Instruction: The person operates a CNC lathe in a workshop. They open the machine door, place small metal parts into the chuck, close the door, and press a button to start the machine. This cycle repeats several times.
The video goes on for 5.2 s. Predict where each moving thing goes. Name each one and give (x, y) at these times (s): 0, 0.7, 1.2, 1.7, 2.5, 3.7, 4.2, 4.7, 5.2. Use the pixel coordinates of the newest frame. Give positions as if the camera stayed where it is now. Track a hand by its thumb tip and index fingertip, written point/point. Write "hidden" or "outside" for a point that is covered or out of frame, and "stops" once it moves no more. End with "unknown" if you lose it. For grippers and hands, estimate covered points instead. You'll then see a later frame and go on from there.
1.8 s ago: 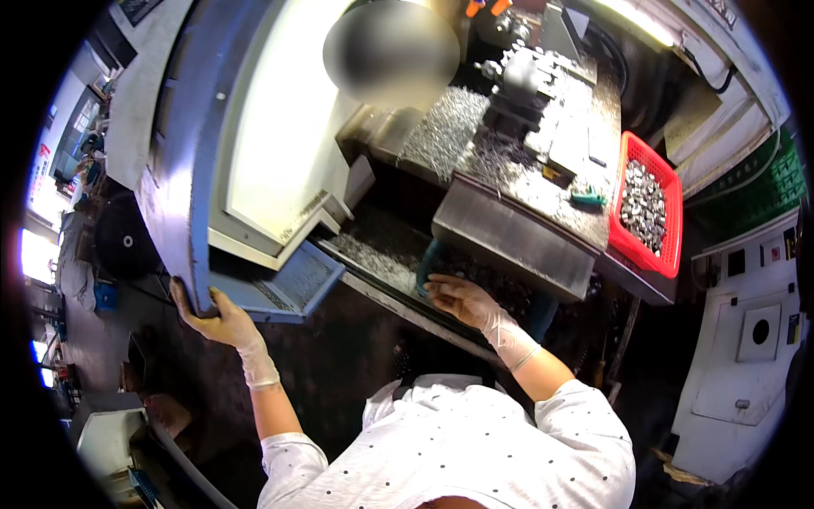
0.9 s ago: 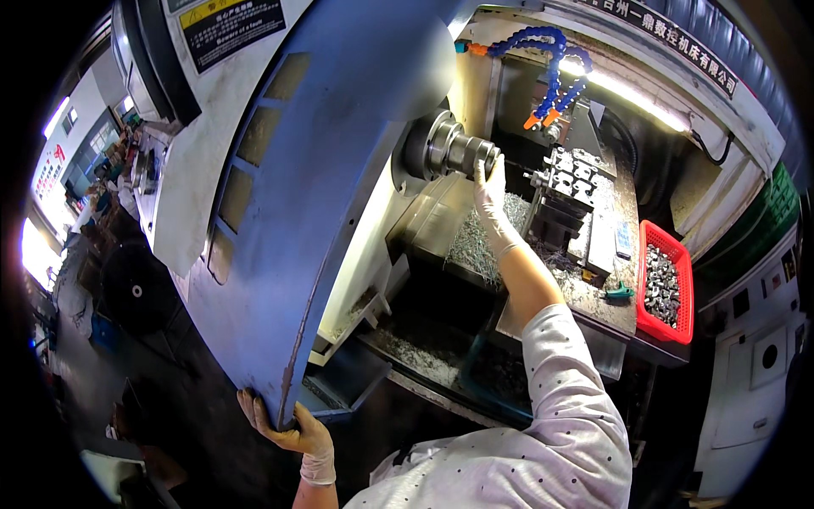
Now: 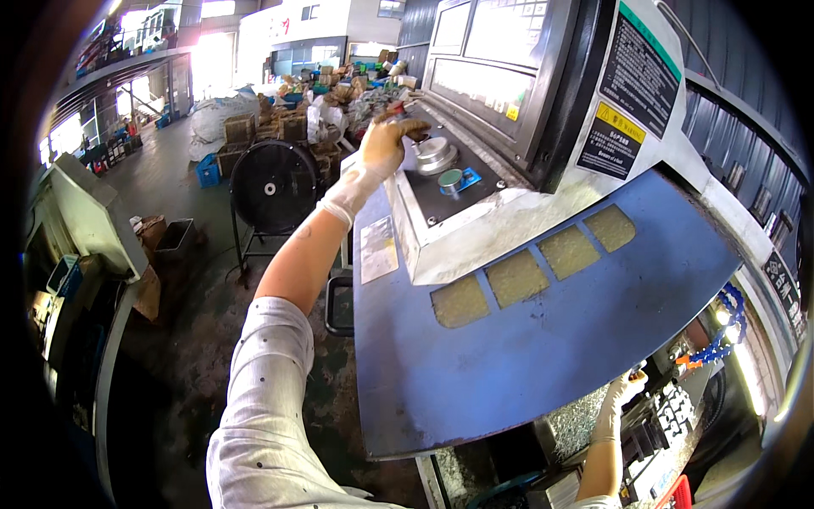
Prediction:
blue sliding lathe door with small windows: (521, 324) (495, 319) (425, 312) hidden hidden hidden hidden hidden hidden
left hand: (392, 136)/(431, 118) (429, 196)/(440, 160) (155, 502)/(126, 486) unknown
right hand: (631, 358)/(635, 368) (530, 392)/(526, 383) (287, 507)/(282, 503) (121, 447)/(122, 447) unknown

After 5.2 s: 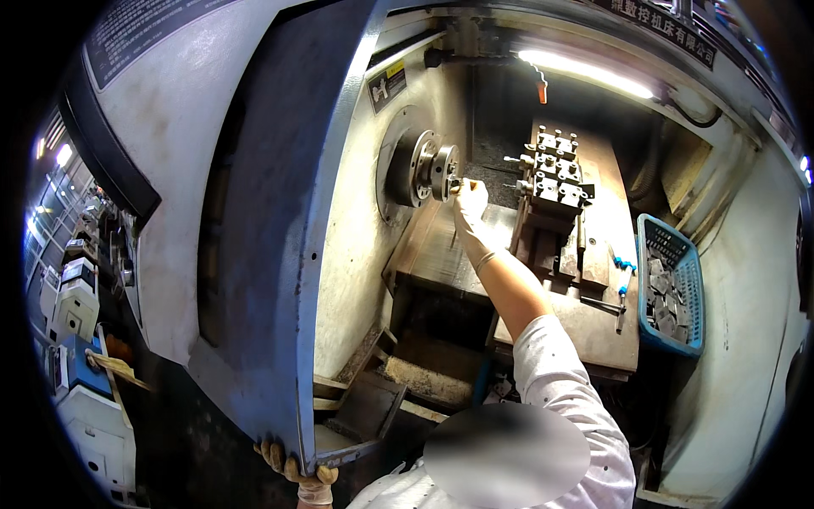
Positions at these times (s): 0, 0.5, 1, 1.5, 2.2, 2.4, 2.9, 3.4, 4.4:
dark blue sliding lathe door with black handle: (270, 248) (275, 243) (257, 221) stops
metal hex key: (458, 188) (464, 190) (465, 195) (455, 203) (459, 200) (454, 202) (460, 207) (462, 206) (453, 200)
left hand: (320, 469)/(287, 453) (324, 468)/(291, 452) (353, 499)/(337, 501) (443, 164)/(434, 140) (458, 148)/(459, 147) (454, 148)/(455, 147) (460, 149)/(463, 148) (457, 156)/(464, 158) (442, 156)/(438, 144)
right hand: (463, 177)/(461, 181) (462, 196)/(460, 189) (455, 208)/(447, 212) (437, 221)/(430, 230) (441, 208)/(443, 207) (439, 219)/(448, 218) (450, 221)/(454, 229) (464, 211)/(468, 216) (445, 227)/(442, 220)

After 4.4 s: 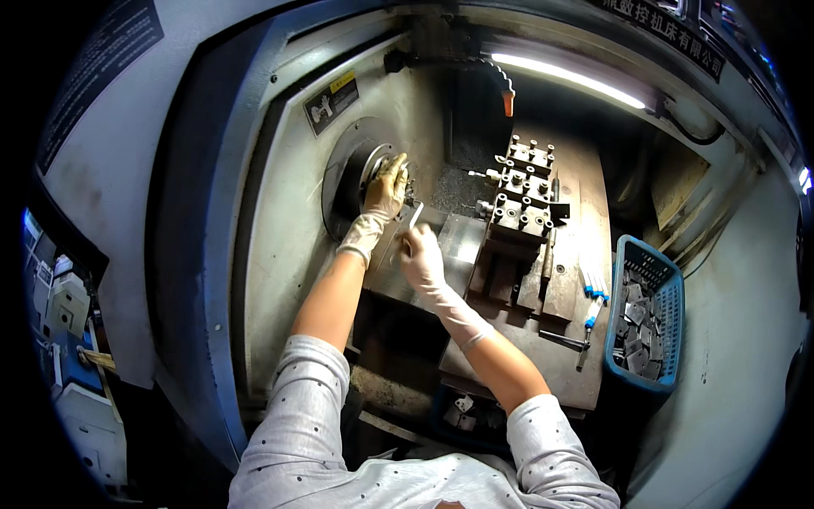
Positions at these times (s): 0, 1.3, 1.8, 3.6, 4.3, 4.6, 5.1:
metal hex key: (416, 216) (402, 228) (408, 226) (425, 219) stops
flat square metal plate: hidden (419, 193) (447, 175) (598, 303) hidden hidden hidden
left hand: (404, 170)/(403, 155) (410, 240)/(399, 227) (416, 235)/(409, 222) (406, 349)/(398, 340) (465, 403)/(462, 400) (479, 396)/(482, 389) (456, 399)/(457, 399)
right hand: (406, 246)/(403, 238) (409, 219)/(414, 182) (439, 198)/(436, 187) (590, 313)/(590, 289) (630, 434)/(638, 425) (628, 437)/(633, 430) (504, 445)/(502, 440)

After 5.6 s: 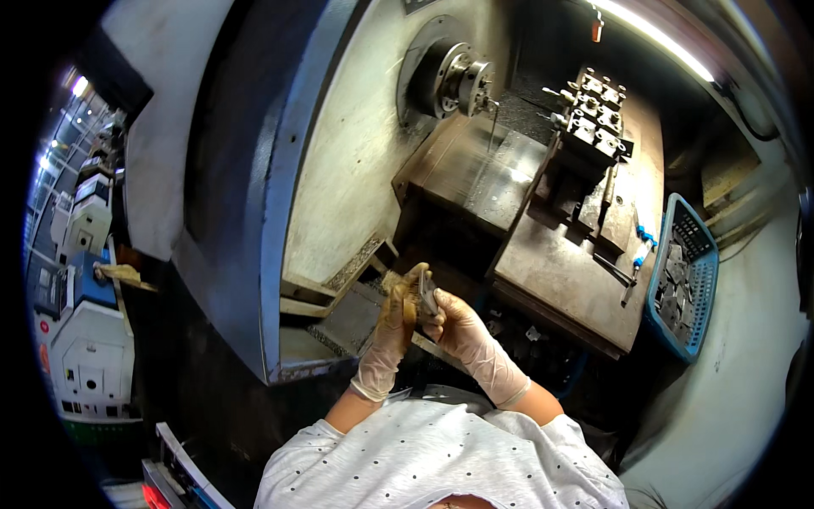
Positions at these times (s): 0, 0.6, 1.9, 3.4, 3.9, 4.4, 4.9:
flat square metal plate with hole: (426, 293) (489, 258) hidden (517, 75) (494, 116) hidden hidden
left hand: (409, 292)/(427, 274) (483, 262)/(480, 259) (467, 110)/(444, 65) (483, 110)/(455, 74) (482, 109)/(457, 76) (486, 89)/(463, 70) (494, 72)/(494, 80)
right hand: (444, 291)/(435, 296) (511, 264)/(506, 258) (499, 189)/(484, 178) (499, 101)/(499, 82) (496, 118)/(497, 118) (475, 143)/(478, 143) (479, 136)/(475, 144)

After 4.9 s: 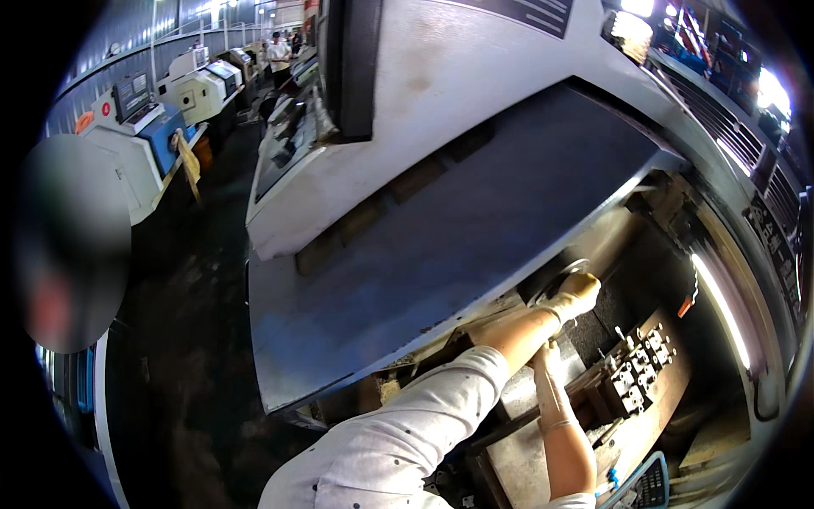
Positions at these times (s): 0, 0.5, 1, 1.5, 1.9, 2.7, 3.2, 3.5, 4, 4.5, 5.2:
dark blue sliding lathe door with black handle: (432, 261) (432, 261) (432, 261) (432, 261) (432, 261) (432, 261) (432, 261) (339, 322) (402, 326) hidden hidden
metal hex key: hidden hidden (563, 330) (563, 330) (565, 386) (548, 487) (548, 487) hidden hidden hidden hidden
round steel lathe chuck: (575, 280) (576, 293) (569, 290) (570, 290) (563, 288) (538, 391) (538, 391) (538, 391) hidden hidden hidden
left hand: (593, 290)/(588, 296) (584, 305)/(591, 281) (586, 293)/(591, 283) (583, 293)/(590, 284) (582, 294)/(587, 278) (298, 191)/(264, 146) (329, 191)/(300, 124) (209, 404)/(196, 384) (81, 393)/(73, 379) unknown
right hand: (546, 333)/(538, 336) (561, 332)/(554, 334) (557, 336)/(534, 339) (557, 332)/(533, 333) (551, 408)/(553, 401) outside outside/(395, 507) (338, 406)/(356, 399) (444, 478)/(452, 451) (143, 313)/(147, 312) unknown

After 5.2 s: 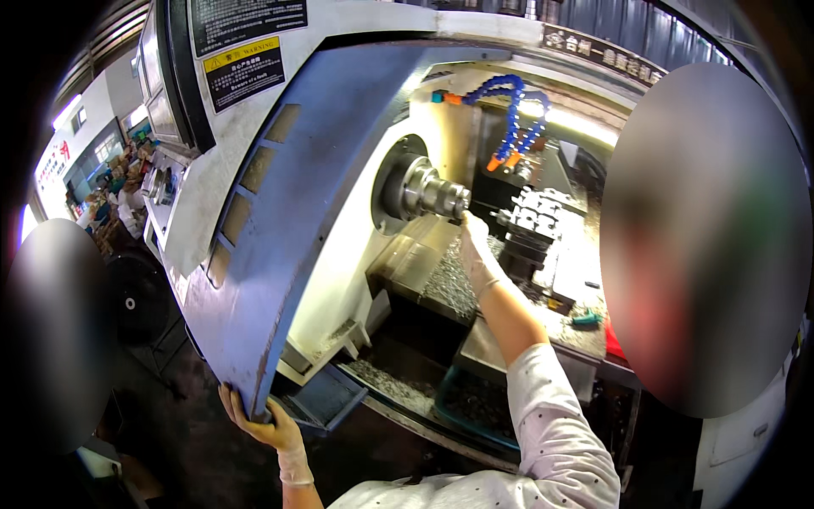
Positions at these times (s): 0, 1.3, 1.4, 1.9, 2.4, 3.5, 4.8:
blue sliding lathe door with small windows: (280, 229) (254, 227) (256, 224) (263, 235) (267, 246) (264, 250) (249, 275)
air blow gun with hose: hidden (593, 431) (591, 434) (495, 320) (453, 251) (513, 257) hidden
left hand: (254, 400)/(229, 394) (247, 380)/(217, 370) (247, 384)/(214, 372) (259, 392)/(224, 376) (264, 395)/(233, 382) (261, 389)/(231, 375) (258, 395)/(218, 381)
right hand: (462, 210)/(456, 217) (600, 444)/(586, 445) (591, 445)/(579, 444) (505, 341)/(499, 328) (446, 245)/(448, 246) (507, 260)/(511, 258) (491, 405)/(496, 401)

